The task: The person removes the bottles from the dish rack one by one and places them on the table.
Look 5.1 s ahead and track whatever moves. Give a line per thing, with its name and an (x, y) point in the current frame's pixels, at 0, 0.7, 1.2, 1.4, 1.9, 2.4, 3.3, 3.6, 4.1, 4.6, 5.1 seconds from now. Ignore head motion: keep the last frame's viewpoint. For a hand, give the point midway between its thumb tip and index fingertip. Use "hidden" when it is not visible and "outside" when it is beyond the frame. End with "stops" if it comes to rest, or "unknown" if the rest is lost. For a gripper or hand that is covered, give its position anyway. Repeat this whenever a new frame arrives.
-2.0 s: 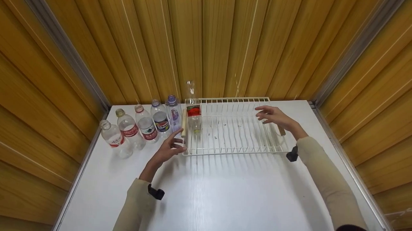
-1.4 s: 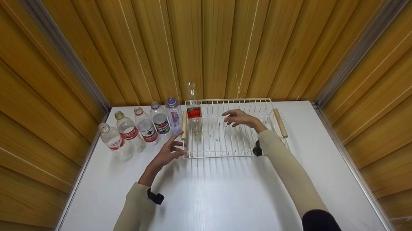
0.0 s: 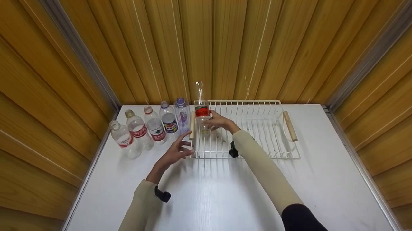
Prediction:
clear plastic bottle with red label and yellow cap: (202, 108) (204, 107) (209, 105) (215, 102) (233, 95) (236, 102) (231, 118) (230, 125) (233, 133) (235, 137) (234, 142)
right hand: (208, 120) (219, 116) (227, 113) (231, 111) (240, 111) (247, 122) (253, 131) (254, 135) (258, 139) (261, 142) (261, 146)

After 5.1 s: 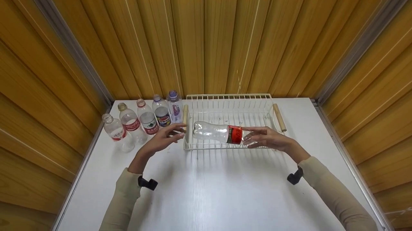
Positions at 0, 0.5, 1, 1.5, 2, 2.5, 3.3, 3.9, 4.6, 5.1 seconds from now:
clear plastic bottle with red label and yellow cap: (225, 133) (223, 138) (221, 141) (221, 143) (217, 146) (202, 142) (155, 128) (128, 136) (111, 148) (99, 151)
left hand: (188, 133) (195, 134) (202, 142) (207, 153) (209, 156) (193, 154) (157, 146) (136, 147) (119, 157) (109, 158)
right hand: (251, 137) (249, 140) (248, 140) (246, 136) (245, 137) (265, 128) (291, 120) (290, 122) (291, 124) (291, 126)

